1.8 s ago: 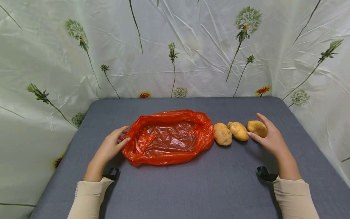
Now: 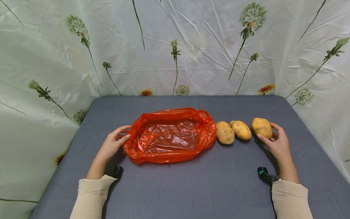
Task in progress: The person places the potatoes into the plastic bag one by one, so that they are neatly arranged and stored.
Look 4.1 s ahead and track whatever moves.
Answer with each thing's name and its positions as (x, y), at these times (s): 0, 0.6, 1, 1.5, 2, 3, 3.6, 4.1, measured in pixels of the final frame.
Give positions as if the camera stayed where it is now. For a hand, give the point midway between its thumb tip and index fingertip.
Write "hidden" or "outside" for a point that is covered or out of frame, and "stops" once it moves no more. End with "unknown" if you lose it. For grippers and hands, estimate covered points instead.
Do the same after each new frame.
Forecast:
yellow potato: (262, 128) (256, 123) (248, 119) (231, 116) (214, 114) (185, 119) (169, 125) (158, 130)
right hand: (265, 129) (259, 125) (251, 122) (235, 119) (217, 118) (186, 122) (168, 127) (157, 132)

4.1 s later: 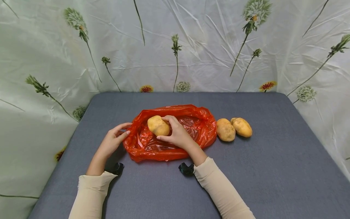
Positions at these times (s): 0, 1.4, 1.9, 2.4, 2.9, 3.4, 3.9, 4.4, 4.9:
yellow potato: (159, 127) (148, 135) stops
right hand: (157, 128) (147, 135) (150, 131) (156, 128) (166, 125) (177, 122) (194, 120) (210, 119) (226, 119)

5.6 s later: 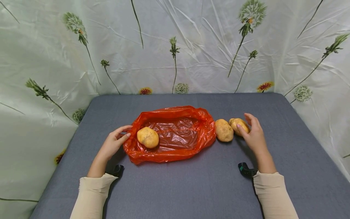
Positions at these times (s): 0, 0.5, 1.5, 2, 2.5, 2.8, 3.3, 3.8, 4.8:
yellow potato: (240, 127) (240, 127) (242, 126) (243, 123) (240, 121) (235, 121) (223, 122) (208, 122) (179, 125)
right hand: (241, 120) (241, 123) (242, 124) (244, 122) (241, 120) (235, 121) (222, 122) (207, 122) (177, 124)

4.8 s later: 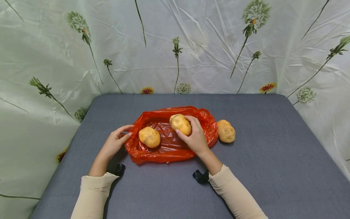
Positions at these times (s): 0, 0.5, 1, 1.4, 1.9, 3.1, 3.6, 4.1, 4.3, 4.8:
yellow potato: (180, 125) (171, 127) (167, 130) stops
right hand: (179, 124) (169, 126) (165, 130) (165, 131) (166, 129) (180, 123) (191, 122) (203, 122) (208, 123) (220, 124)

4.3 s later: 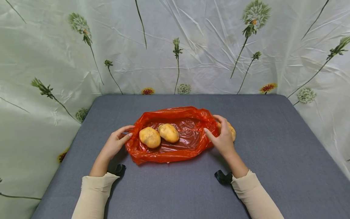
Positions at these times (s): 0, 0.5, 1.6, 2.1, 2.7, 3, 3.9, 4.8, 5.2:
yellow potato: (228, 131) (228, 131) (225, 131) (226, 131) (229, 128) (229, 126) (218, 122) (193, 123) (190, 125)
right hand: (208, 123) (221, 125) (224, 126) (226, 126) (230, 123) (231, 123) (219, 119) (191, 120) (188, 121)

